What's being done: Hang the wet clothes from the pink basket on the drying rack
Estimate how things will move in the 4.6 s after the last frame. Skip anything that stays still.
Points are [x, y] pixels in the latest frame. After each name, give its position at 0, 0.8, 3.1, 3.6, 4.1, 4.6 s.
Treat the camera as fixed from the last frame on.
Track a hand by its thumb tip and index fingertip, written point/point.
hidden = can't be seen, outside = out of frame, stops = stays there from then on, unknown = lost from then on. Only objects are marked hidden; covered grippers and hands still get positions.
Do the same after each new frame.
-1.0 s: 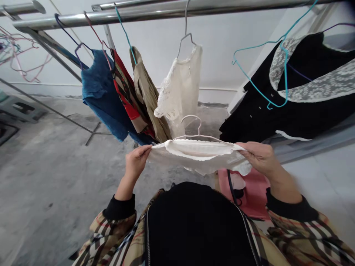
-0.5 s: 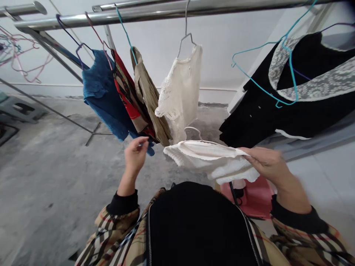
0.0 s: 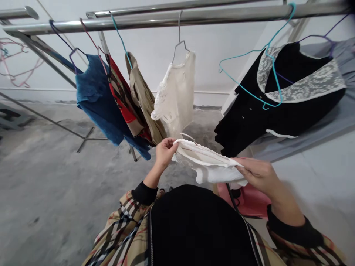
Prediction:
plain white top: [210, 163] [225, 102] [207, 93] stops
pale pink hanger: [194, 143] [243, 38] hidden hidden [211, 40] [211, 40]
white top with blue trim: [232, 178] [232, 178] [237, 174] [236, 169] [235, 158] [227, 143]
left hand: [178, 141]/[176, 140] [172, 153]/[173, 148] [222, 179]/[216, 179] [245, 169]/[245, 166] [214, 150]/[218, 145] [199, 125]/[202, 121]
right hand: [238, 167]/[229, 160] [262, 87]/[262, 77] [242, 169]/[239, 169] [266, 167]/[261, 166] [278, 143]/[271, 137] [274, 130]/[263, 121]

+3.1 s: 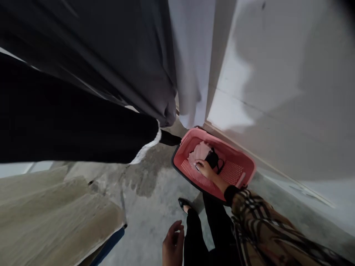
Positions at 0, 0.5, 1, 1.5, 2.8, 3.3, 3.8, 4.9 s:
white top with blue trim: [199, 155] outside hidden hidden hidden hidden hidden hidden
left hand: [183, 229]/[181, 223] [175, 263]/[174, 240] outside unknown
right hand: [193, 165]/[192, 164] outside unknown

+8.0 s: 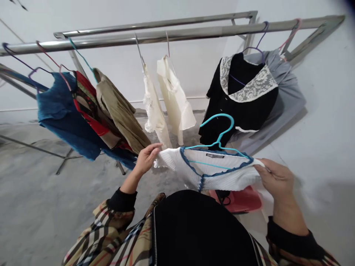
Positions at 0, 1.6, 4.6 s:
white top with blue trim: [208, 170] hidden [203, 93]
left hand: [159, 148]/[162, 144] [166, 172]/[168, 166] [106, 166]/[106, 160]

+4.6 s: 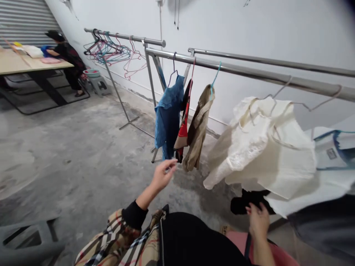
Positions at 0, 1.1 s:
blue shirt: [168, 118] [158, 121]
left hand: [175, 167]/[177, 161] [162, 104]/[160, 104]

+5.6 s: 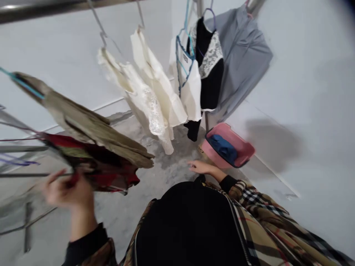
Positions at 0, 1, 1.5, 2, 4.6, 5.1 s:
red patterned garment: [92, 166] [230, 131] [302, 113] [214, 143] hidden hidden
khaki garment: [89, 126] [87, 127] [86, 128] [96, 145] [232, 143] [237, 141]
cream lace top: [141, 100] [141, 100] [141, 100] [141, 100] [147, 116] [147, 121]

